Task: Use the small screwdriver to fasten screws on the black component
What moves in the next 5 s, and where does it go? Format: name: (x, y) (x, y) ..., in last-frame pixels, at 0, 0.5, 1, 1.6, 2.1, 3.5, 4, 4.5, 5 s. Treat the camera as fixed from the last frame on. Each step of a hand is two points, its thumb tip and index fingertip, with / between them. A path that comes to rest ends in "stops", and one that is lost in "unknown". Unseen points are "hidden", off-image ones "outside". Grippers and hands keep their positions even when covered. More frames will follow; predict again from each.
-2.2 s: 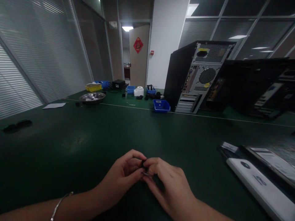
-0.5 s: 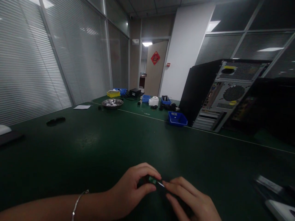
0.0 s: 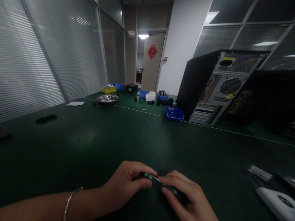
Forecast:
left hand: (152, 185)/(158, 176) (153, 186)/(159, 178) (154, 186)/(159, 179) (154, 186)/(159, 177) (154, 187)/(159, 177) (150, 178)/(160, 173) (152, 181)/(160, 173) stops
right hand: (164, 189)/(154, 185) (161, 188)/(153, 185) (161, 187)/(153, 186) (161, 187)/(153, 186) (163, 190)/(154, 187) (166, 184)/(155, 174) (165, 187)/(153, 180) stops

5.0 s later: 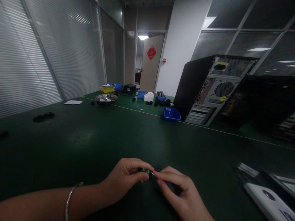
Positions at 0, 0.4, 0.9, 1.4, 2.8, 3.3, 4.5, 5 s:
small black plastic component: (145, 171) (145, 172) (140, 181) (143, 190) (151, 174) (148, 168) (144, 170) (145, 170)
tiny green circuit board: (146, 171) (146, 172) (150, 181) (154, 191) hidden hidden (145, 170) (146, 170)
left hand: (149, 178)/(155, 172) (149, 177)/(155, 173) (148, 193)/(154, 194) outside/(147, 186) (155, 177)/(160, 176) (149, 168)/(156, 165) (150, 179)/(154, 170) (151, 180)/(154, 171)
right hand: (157, 181)/(148, 176) (158, 183)/(148, 177) (159, 175)/(152, 170) (159, 192)/(154, 182) (158, 185)/(154, 173) (162, 180)/(155, 169) (159, 182)/(149, 174) (158, 182)/(150, 175)

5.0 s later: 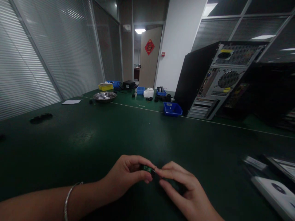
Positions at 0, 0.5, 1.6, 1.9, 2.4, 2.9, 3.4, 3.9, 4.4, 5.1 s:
small black plastic component: (147, 168) (147, 164) (144, 164) (145, 168) (145, 169) (145, 169) (145, 167) (146, 187) (146, 195) (154, 181)
tiny green circuit board: (147, 168) (146, 164) (145, 166) (145, 167) (145, 169) (146, 169) (146, 166) (153, 178) (162, 192) (159, 183)
left hand: (154, 179)/(157, 169) (152, 173)/(155, 164) (150, 171)/(157, 158) (151, 176)/(157, 168) (152, 178)/(156, 169) (154, 180)/(156, 169) (152, 173)/(155, 168) (156, 207)/(160, 200) outside/(150, 189) (160, 202)/(159, 172)
right hand: (162, 181)/(152, 174) (163, 180)/(153, 170) (165, 179)/(155, 169) (163, 181)/(152, 174) (161, 181)/(151, 175) (161, 181)/(152, 175) (162, 182)/(152, 176) (164, 176)/(156, 171) (165, 200)/(162, 184) (162, 189)/(162, 184)

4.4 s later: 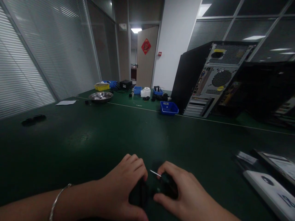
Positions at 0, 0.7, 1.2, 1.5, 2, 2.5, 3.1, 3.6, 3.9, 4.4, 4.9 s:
small green-handled screwdriver: (165, 180) (165, 179) (163, 186) (161, 189) (165, 181) (162, 175) (163, 177) (163, 179) (163, 179) (162, 180) (162, 175)
small black plastic component: (142, 193) (150, 179) (151, 177) (152, 176) (145, 165) (141, 167) (142, 170) (142, 170) (143, 170) (144, 164) (145, 169)
tiny green circuit board: (158, 190) (155, 181) hidden hidden hidden (142, 167) (143, 170) (144, 170) stops
left hand: outside/(147, 187) (155, 200)/(155, 170) (160, 189)/(155, 173) (160, 184)/(160, 173) (148, 161)/(154, 159) (147, 175)/(151, 167) (149, 180)/(154, 170) (151, 180)/(155, 171) (150, 180)/(155, 170) (150, 175)/(148, 156) (149, 179)/(157, 164)
right hand: (161, 198)/(158, 182) (158, 187)/(158, 182) (154, 190)/(152, 184) (153, 193)/(151, 185) (157, 186)/(152, 173) (160, 177)/(149, 169) (158, 179)/(149, 174) (157, 179)/(149, 178) (157, 178)/(149, 176) (156, 182)/(147, 177) (157, 178)/(150, 173)

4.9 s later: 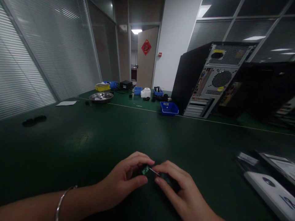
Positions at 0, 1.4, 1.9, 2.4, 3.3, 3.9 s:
small green-handled screwdriver: (162, 176) (165, 173) (164, 177) (160, 188) (161, 184) (169, 188)
small black plastic component: (145, 170) (143, 168) (142, 186) (143, 194) (143, 177) (149, 181)
tiny green circuit board: (145, 170) (142, 166) (150, 191) (152, 190) (152, 187) (152, 182)
left hand: (149, 180)/(156, 165) (147, 174)/(153, 169) (152, 201)/(159, 193) outside/(147, 193) (151, 205)/(149, 176) (160, 211)/(155, 179)
right hand: (157, 179)/(149, 174) (158, 173)/(151, 170) (156, 177)/(151, 178) (161, 194)/(155, 195) (157, 200)/(156, 191) (156, 188)/(162, 189)

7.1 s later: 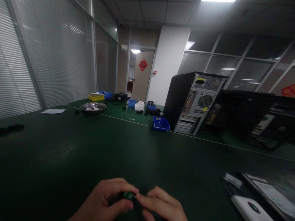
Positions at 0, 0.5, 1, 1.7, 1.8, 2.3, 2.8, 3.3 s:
small green-handled screwdriver: hidden (152, 202) (146, 210) (149, 204) (149, 203) (149, 205) (149, 203) (150, 200)
small black plastic component: (128, 196) (131, 192) (133, 185) (129, 189) (128, 190) (129, 192) (132, 192) hidden
tiny green circuit board: (129, 196) (130, 189) (133, 183) (128, 188) (128, 190) (129, 192) (132, 190) hidden
left hand: (132, 205)/(140, 196) (134, 202)/(130, 189) (133, 191)/(136, 176) (131, 195)/(138, 187) (131, 197)/(139, 188) (133, 198)/(139, 192) (135, 194)/(138, 189) outside

